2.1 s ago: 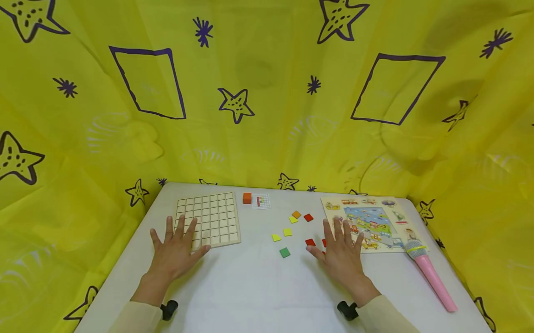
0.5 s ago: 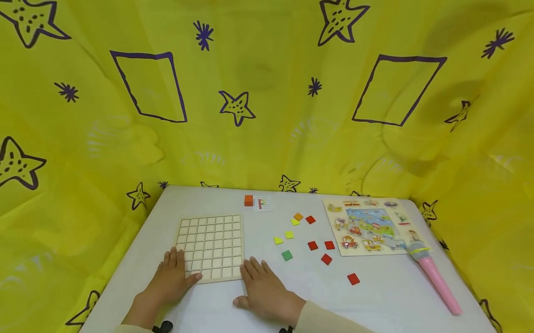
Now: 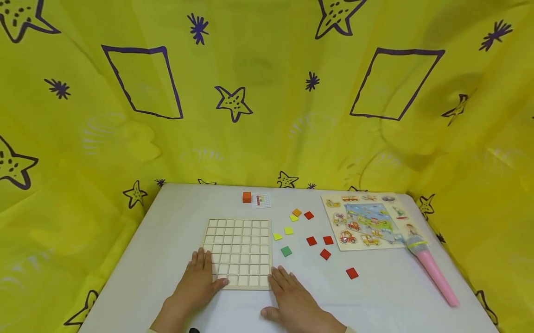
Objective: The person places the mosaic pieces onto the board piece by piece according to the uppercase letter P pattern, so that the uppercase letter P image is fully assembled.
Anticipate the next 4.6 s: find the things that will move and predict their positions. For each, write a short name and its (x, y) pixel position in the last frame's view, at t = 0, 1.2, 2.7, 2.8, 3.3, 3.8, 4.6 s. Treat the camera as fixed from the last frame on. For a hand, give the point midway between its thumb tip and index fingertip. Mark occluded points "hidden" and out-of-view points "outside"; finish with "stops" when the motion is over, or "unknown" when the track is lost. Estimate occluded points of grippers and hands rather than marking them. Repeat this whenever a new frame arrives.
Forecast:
yellow square tile: (277, 236) (277, 236) (283, 237) (283, 237) (283, 236) (284, 232) (279, 225)
left hand: (220, 267) (216, 248) unknown
right hand: (267, 296) (275, 298) (285, 237) (284, 238) (286, 237) (287, 235) (283, 226)

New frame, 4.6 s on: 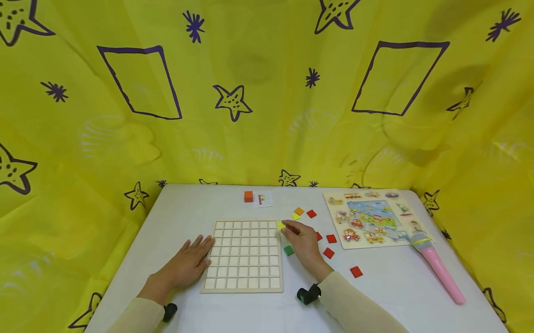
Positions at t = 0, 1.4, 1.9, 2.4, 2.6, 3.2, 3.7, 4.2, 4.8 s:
yellow square tile: (281, 225) (255, 227) (254, 231) stops
right hand: (285, 226) (259, 229) (258, 233) (258, 233) (258, 233) (265, 224) (297, 206) (302, 207) (306, 210)

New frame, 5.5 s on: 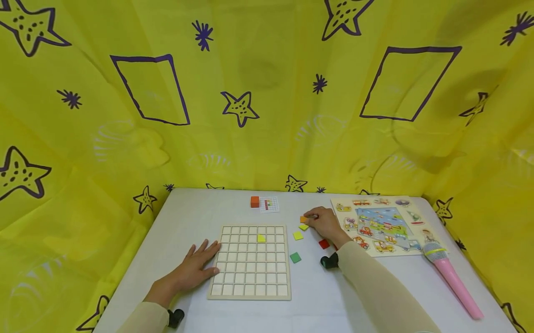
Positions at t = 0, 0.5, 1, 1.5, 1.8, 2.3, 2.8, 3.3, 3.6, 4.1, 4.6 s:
orange square tile: (304, 219) (303, 219) (305, 219) (304, 219) (303, 216) (294, 214) (276, 221) (257, 229) (255, 232) (252, 237) (252, 237)
right hand: (309, 219) (309, 220) (311, 220) (309, 219) (308, 217) (300, 216) (281, 223) (263, 231) (260, 234) (258, 238) (257, 239)

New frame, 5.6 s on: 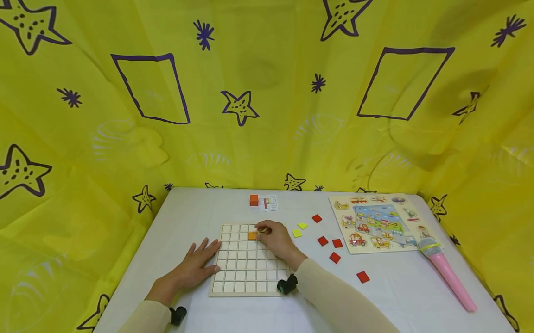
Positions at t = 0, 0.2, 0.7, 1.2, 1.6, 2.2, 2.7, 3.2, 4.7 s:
red square tile: (316, 218) (316, 218) (316, 218) (316, 218) (316, 218) (316, 218) (317, 218) (314, 222) (301, 218)
right hand: (259, 233) (260, 232) (273, 228) (300, 230) (306, 238) (324, 232) (322, 219) (318, 222) (307, 219)

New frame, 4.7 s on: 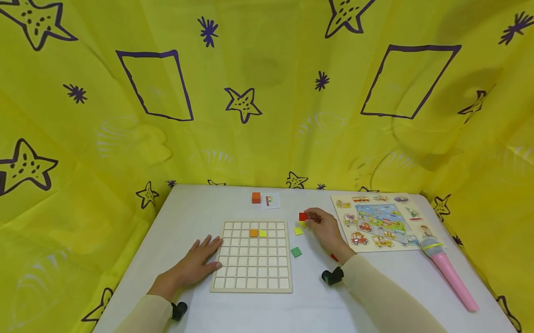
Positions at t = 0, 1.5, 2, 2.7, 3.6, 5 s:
red square tile: (303, 216) (250, 225) (247, 226) (244, 233) stops
right hand: (309, 217) (254, 228) (251, 229) (249, 233) (250, 232) (281, 227)

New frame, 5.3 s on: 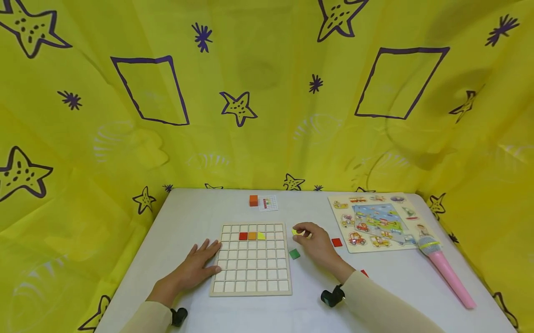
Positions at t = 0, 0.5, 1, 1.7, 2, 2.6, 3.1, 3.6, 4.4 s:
red square tile: (365, 273) (365, 273) (365, 273) (363, 266) (363, 265) (364, 254) (354, 242) (333, 234) (291, 229)
right hand: (298, 234) (338, 248) (361, 271) (368, 266) (369, 267) (370, 256) (361, 244) (340, 235) (297, 230)

